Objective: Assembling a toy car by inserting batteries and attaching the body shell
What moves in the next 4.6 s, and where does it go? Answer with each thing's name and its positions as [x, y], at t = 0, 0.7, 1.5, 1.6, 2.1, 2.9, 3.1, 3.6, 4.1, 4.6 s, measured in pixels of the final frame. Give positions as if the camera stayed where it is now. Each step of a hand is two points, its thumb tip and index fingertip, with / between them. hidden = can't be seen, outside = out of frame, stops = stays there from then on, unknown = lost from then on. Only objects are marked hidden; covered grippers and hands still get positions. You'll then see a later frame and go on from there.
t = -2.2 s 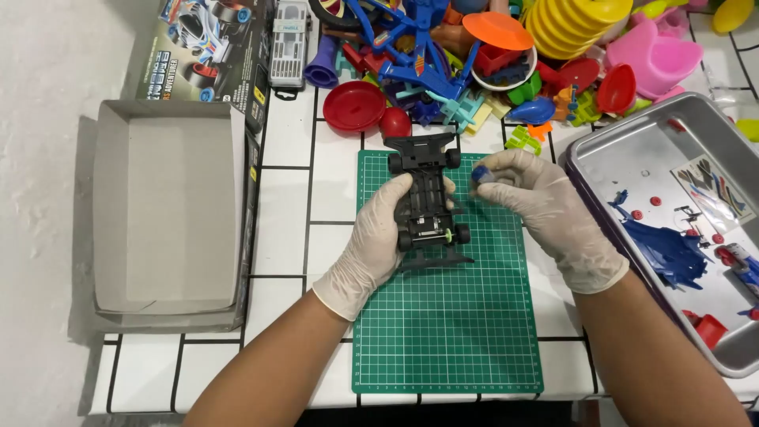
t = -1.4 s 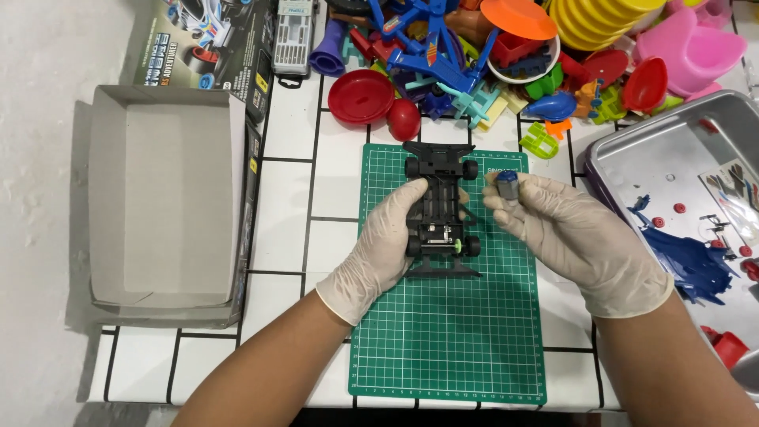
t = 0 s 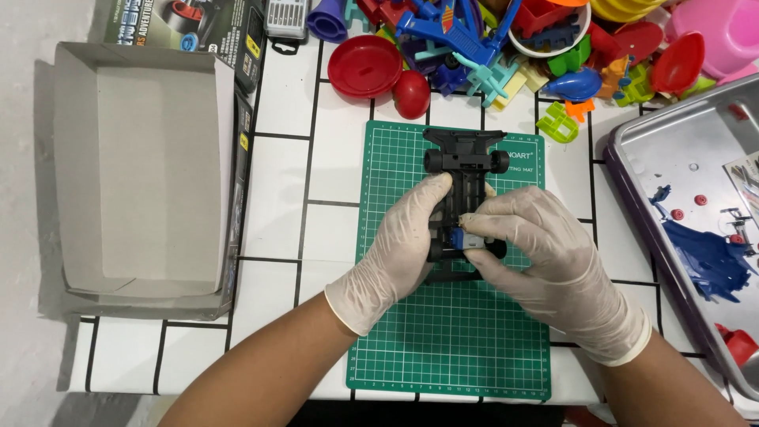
black toy car chassis: [464, 204] [470, 206] [468, 199] [467, 194] [461, 186] [485, 166] [481, 160] [482, 170] [479, 217] [475, 221]
small silver motor with blue cap: [467, 238] [471, 243] [461, 234] [464, 233] [452, 226] [479, 204] [478, 201] [482, 211] hidden hidden
left hand: [445, 179]/[486, 187] [451, 182]/[489, 192] [447, 174]/[492, 184] [446, 173]/[491, 178] [443, 172]/[489, 167] [487, 205]/[490, 153] [484, 201]/[478, 145] [485, 206]/[481, 154] [486, 246]/[495, 192] [503, 254]/[479, 190]
right hand: [468, 242]/[466, 224] [469, 241]/[469, 231] [459, 244]/[459, 219] [464, 251]/[468, 213] [465, 233]/[461, 192] [491, 219]/[507, 163] [486, 219]/[518, 171] [477, 221]/[489, 194] [493, 206]/[501, 147] [488, 206]/[491, 159]

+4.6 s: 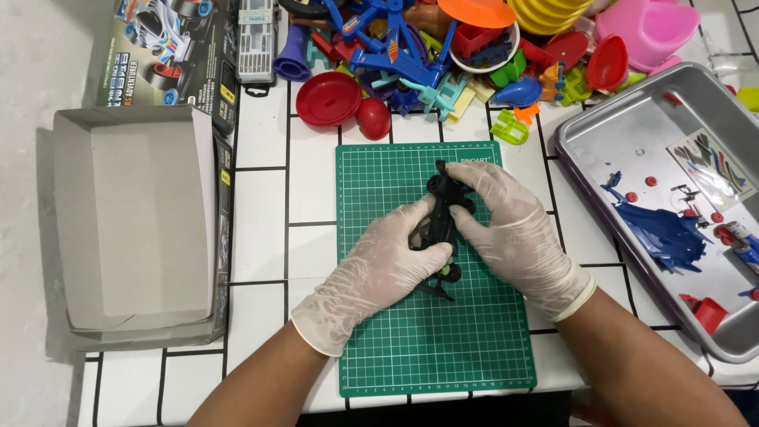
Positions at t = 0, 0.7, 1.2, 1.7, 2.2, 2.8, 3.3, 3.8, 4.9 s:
black toy car chassis: [440, 225] [441, 226] [423, 187] [416, 184] [419, 179] [420, 190] [412, 190] [423, 186] [435, 193]
small silver motor with blue cap: hidden [446, 257] [429, 214] [422, 209] [426, 208] [427, 222] [418, 219] [420, 213] [436, 222]
blue and white AA battery: [750, 257] [750, 257] [750, 257] [750, 257] [750, 257] [745, 256] [754, 250] [524, 158] [457, 189]
left hand: [463, 251]/[441, 197] [465, 254]/[456, 209] [429, 209]/[426, 167] [425, 204]/[419, 162] [429, 204]/[423, 161] [426, 214]/[421, 175] [414, 209]/[409, 169] [399, 189]/[402, 164] [421, 200]/[431, 166]
right hand: [452, 211]/[447, 168] [459, 209]/[449, 165] [492, 176]/[480, 178] [470, 182]/[472, 192] [596, 162]/[592, 138] [748, 268]/outside [754, 263]/[758, 236] [525, 177]/[513, 143] [457, 194]/[469, 179]

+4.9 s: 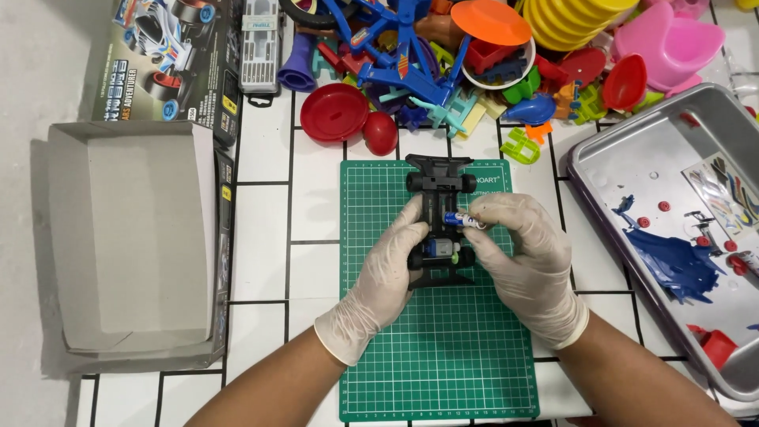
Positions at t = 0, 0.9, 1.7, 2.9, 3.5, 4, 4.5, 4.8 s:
blue and white AA battery: [464, 221] [437, 219] [442, 216] [441, 209] stops
left hand: [426, 227]/[436, 189] [425, 228]/[432, 191] [428, 227]/[437, 194] [431, 219]/[440, 184] [437, 215]/[444, 184] [439, 215]/[448, 186] [443, 217]/[452, 191] [443, 219]/[455, 198]
right hand: [464, 225]/[477, 211] [439, 241]/[441, 226] [441, 241]/[439, 229] [446, 225]/[452, 215] [448, 224]/[451, 218] [448, 224]/[450, 218] [448, 224]/[452, 220] [447, 223]/[455, 210]

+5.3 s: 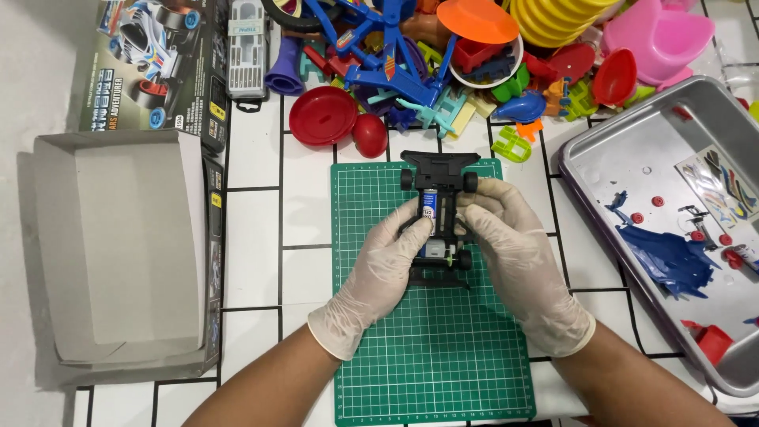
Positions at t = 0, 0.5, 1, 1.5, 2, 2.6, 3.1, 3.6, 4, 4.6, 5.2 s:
black toy car chassis: [438, 218] [455, 231] [452, 231] [450, 234] [445, 237] [429, 228] [425, 225] [429, 227] [422, 221] [429, 224] [428, 221]
small silver motor with blue cap: [434, 249] [448, 264] [445, 264] [447, 267] [442, 270] [425, 258] [422, 256] [424, 258] [421, 253] stops
blue and white AA battery: [428, 210] [447, 224] [445, 226] [446, 230] [441, 231] [421, 217] stops
blue and white AA battery: hidden hidden hidden [756, 264] [756, 264] [756, 264] [756, 264] [756, 264] [755, 246] [753, 210] [447, 221]
left hand: [437, 221]/[445, 196] [457, 241]/[464, 211] [452, 241]/[457, 212] [456, 244]/[457, 213] [450, 244]/[455, 221] [446, 231]/[453, 205] [449, 231]/[448, 199] [450, 232]/[451, 200] [421, 225]/[436, 205] [427, 227]/[438, 201] [434, 224]/[438, 198]
right hand: [465, 210]/[466, 183] [439, 224]/[440, 197] [466, 216]/[502, 148] [465, 209]/[463, 173] [460, 210]/[452, 180] [504, 201]/[498, 192] [494, 207]/[503, 238] [489, 209]/[484, 196] [747, 241]/[742, 208] [750, 204]/outside [445, 213]/[460, 194]

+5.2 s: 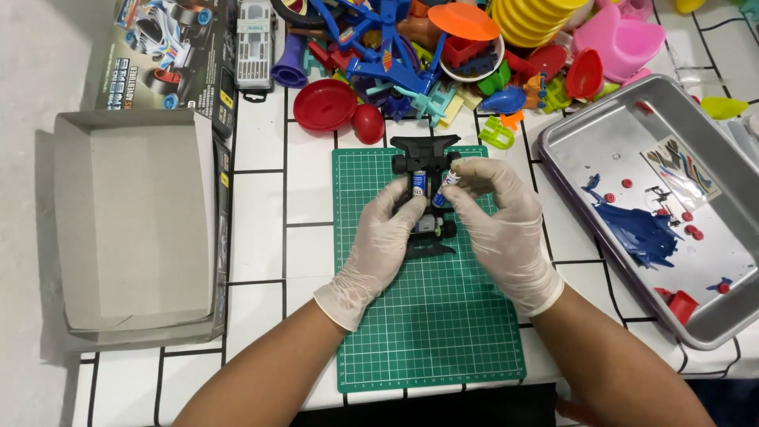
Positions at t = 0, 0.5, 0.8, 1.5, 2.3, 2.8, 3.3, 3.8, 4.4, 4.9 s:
black toy car chassis: [426, 196] [429, 196] [426, 197] [432, 196] [446, 218] [444, 221] [445, 222] [444, 226] [439, 212] [446, 213]
small silver motor with blue cap: [425, 224] [427, 225] [425, 226] [432, 227] [442, 249] [441, 251] [441, 252] [441, 255] [438, 242] [439, 241]
blue and white AA battery: [419, 189] [421, 190] [418, 190] [423, 192] [438, 212] [437, 215] [438, 216] [437, 220] [430, 212] [437, 220]
blue and white AA battery: [445, 190] [435, 194] [431, 193] [438, 193] [451, 213] [450, 216] [450, 217] [450, 220] [445, 211] [452, 217]
left hand: [432, 198]/[434, 175] [437, 201]/[439, 178] [431, 198]/[434, 181] [438, 200]/[438, 180] [472, 225]/[464, 208] [463, 232]/[460, 215] [463, 232]/[460, 214] [463, 236]/[462, 223] [463, 222]/[457, 196] [459, 226]/[455, 201]
right hand: [442, 184]/[456, 166] [430, 190]/[441, 173] [432, 193]/[436, 169] [428, 196]/[441, 172] [454, 185]/[451, 166] [448, 190]/[452, 179] [446, 195]/[454, 185] [442, 198]/[453, 188] [470, 194]/[469, 161] [447, 223]/[452, 191]

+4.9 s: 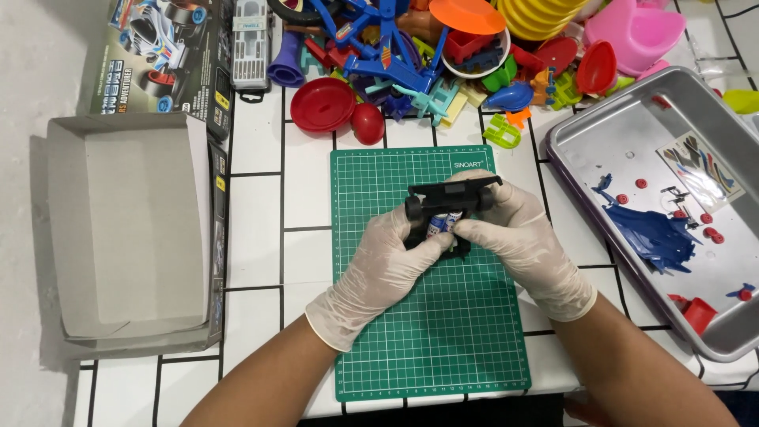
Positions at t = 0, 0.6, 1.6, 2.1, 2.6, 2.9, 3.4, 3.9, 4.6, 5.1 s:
black toy car chassis: [445, 218] [433, 210] [434, 213] [438, 212] [435, 215] [430, 209] [429, 208] [426, 210] [434, 215] [434, 217]
blue and white AA battery: [435, 225] [426, 209] [428, 213] [429, 215] [427, 213] [422, 207] [421, 206] [418, 205] [426, 207] [426, 209]
blue and white AA battery: [451, 222] [440, 205] [441, 211] [444, 210] [442, 209] [436, 204] [441, 207] [472, 194] [453, 207] [447, 215]
left hand: [458, 231]/[454, 205] [457, 223]/[450, 201] [462, 225]/[454, 201] [454, 227]/[448, 202] [457, 225]/[454, 201] [452, 220]/[446, 202] [450, 217]/[445, 201] [448, 217]/[441, 196] [447, 217]/[445, 198] [444, 215]/[449, 202]
right hand: [446, 228]/[451, 195] [448, 214]/[460, 179] [445, 215]/[455, 190] [439, 207]/[436, 177] [440, 204]/[436, 181] [443, 205]/[475, 153] [442, 211]/[449, 195] [472, 195]/[498, 157] [454, 206]/[469, 190] [443, 208]/[452, 196]

